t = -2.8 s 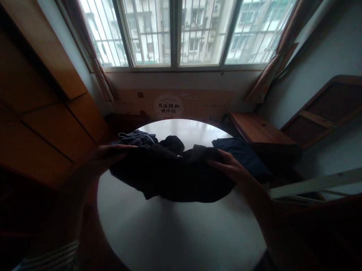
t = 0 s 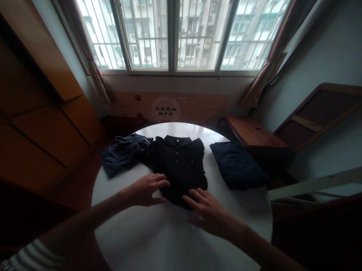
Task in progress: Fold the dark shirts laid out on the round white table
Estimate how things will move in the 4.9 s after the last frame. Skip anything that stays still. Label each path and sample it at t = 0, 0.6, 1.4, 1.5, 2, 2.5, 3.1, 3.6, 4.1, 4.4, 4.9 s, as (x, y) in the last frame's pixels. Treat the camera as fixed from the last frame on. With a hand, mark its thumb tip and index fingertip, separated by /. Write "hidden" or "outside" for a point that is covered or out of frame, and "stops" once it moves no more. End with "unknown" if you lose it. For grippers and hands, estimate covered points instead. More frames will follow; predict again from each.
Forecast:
black polo shirt: (179, 172) (181, 182) (186, 196) (185, 196) (182, 187) (183, 182) (180, 180) (179, 194) (179, 184) (177, 183) (181, 184)
left hand: (167, 195)/(169, 186) (154, 174)/(156, 173) (146, 186)/(148, 194) (155, 177)/(159, 181) (179, 155)/(179, 149) (180, 162)/(179, 162) (133, 210)/(140, 208) (148, 149)/(146, 151) (141, 128)/(141, 131) (160, 134)/(162, 132) (181, 148)/(179, 141)
right hand: (188, 214)/(185, 201) (213, 183)/(209, 182) (253, 209)/(230, 198) (238, 199)/(216, 187) (183, 160)/(181, 152) (186, 162)/(186, 161) (227, 234)/(212, 233) (180, 184)/(175, 184) (144, 208)/(141, 190) (140, 223)/(133, 202) (184, 148)/(181, 150)

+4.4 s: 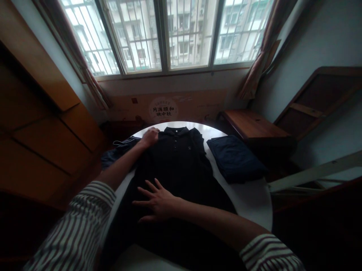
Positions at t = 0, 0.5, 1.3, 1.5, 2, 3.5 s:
left hand: (157, 134)/(159, 132) (179, 146)/(176, 139) unknown
right hand: (141, 223)/(134, 202) (180, 146)/(178, 148) unknown

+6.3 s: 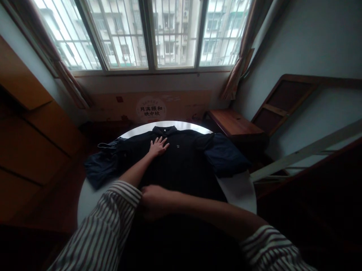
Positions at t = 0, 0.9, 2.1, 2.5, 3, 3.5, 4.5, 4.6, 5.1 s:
black polo shirt: (173, 181) (172, 180) (173, 179) (176, 177) (174, 178) (174, 178) (166, 183) (167, 183) (168, 180)
right hand: (140, 209)/(138, 206) (199, 134)/(201, 131) (179, 133)/(180, 131) (178, 129)/(176, 127) (171, 136)/(174, 133) (166, 146)/(168, 142) (158, 176)/(159, 165) stops

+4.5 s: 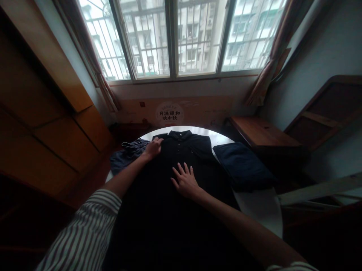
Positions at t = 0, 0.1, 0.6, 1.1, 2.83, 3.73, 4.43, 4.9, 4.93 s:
black polo shirt: (178, 187) (179, 187) (180, 184) (178, 186) (180, 170) (183, 156) (181, 154) (181, 186) (182, 192)
left hand: (159, 147)/(161, 141) (167, 151)/(166, 149) (157, 138)/(156, 136) (168, 158)/(170, 157) (129, 152)/(132, 151) (157, 132)/(155, 132) (151, 166)/(163, 163) (129, 214)/(146, 206) (125, 222)/(144, 214)
right hand: (171, 179)/(173, 168) (171, 179)/(173, 168) (170, 180)/(172, 168) (171, 179)/(172, 171) (239, 151)/(235, 150) (211, 134)/(210, 132) (211, 171)/(205, 163) (232, 223)/(215, 210) (236, 232)/(217, 217)

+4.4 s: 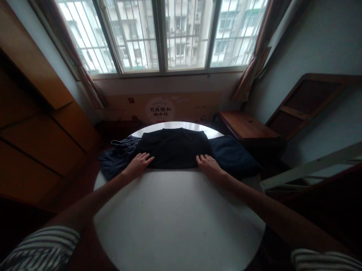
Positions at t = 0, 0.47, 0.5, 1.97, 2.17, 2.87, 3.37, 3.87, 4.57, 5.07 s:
black polo shirt: (174, 150) (175, 181) (176, 187) (178, 196) (178, 196) (177, 193) (180, 197) (180, 195) (179, 194) (173, 175)
left hand: (144, 163)/(156, 160) (123, 213)/(141, 203) (120, 222)/(139, 211) (146, 156)/(146, 155) (145, 156)/(146, 154) (171, 206)/(178, 203) (179, 162)/(175, 155) (175, 158)/(175, 159) (175, 157)/(176, 157) (161, 130)/(168, 126)
right hand: (203, 163)/(197, 157) (224, 210)/(208, 199) (228, 218)/(210, 206) (201, 154)/(199, 154) (201, 154)/(199, 154) (187, 233)/(183, 222) (172, 254)/(167, 234) (169, 231)/(165, 221) (171, 224)/(166, 212) (203, 213)/(183, 202)

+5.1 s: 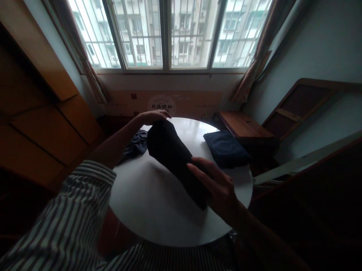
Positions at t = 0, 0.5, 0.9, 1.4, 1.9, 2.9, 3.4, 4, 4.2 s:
black polo shirt: (176, 157) (177, 175) (178, 177) (183, 173) stops
left hand: (166, 121)/(171, 118) (171, 133)/(171, 133) (169, 145)/(165, 144) (182, 136)/(180, 138) (163, 148)/(159, 149) (158, 145)/(158, 142) (157, 147)/(159, 143) (187, 144)/(192, 143) (190, 142)/(190, 139)
right hand: (200, 177)/(185, 167) (208, 178)/(204, 173) (208, 187)/(200, 171) (216, 183)/(203, 169) (216, 190)/(203, 177) (176, 203)/(174, 197) (172, 199)/(173, 200) (179, 191)/(172, 176) (175, 227)/(163, 200)

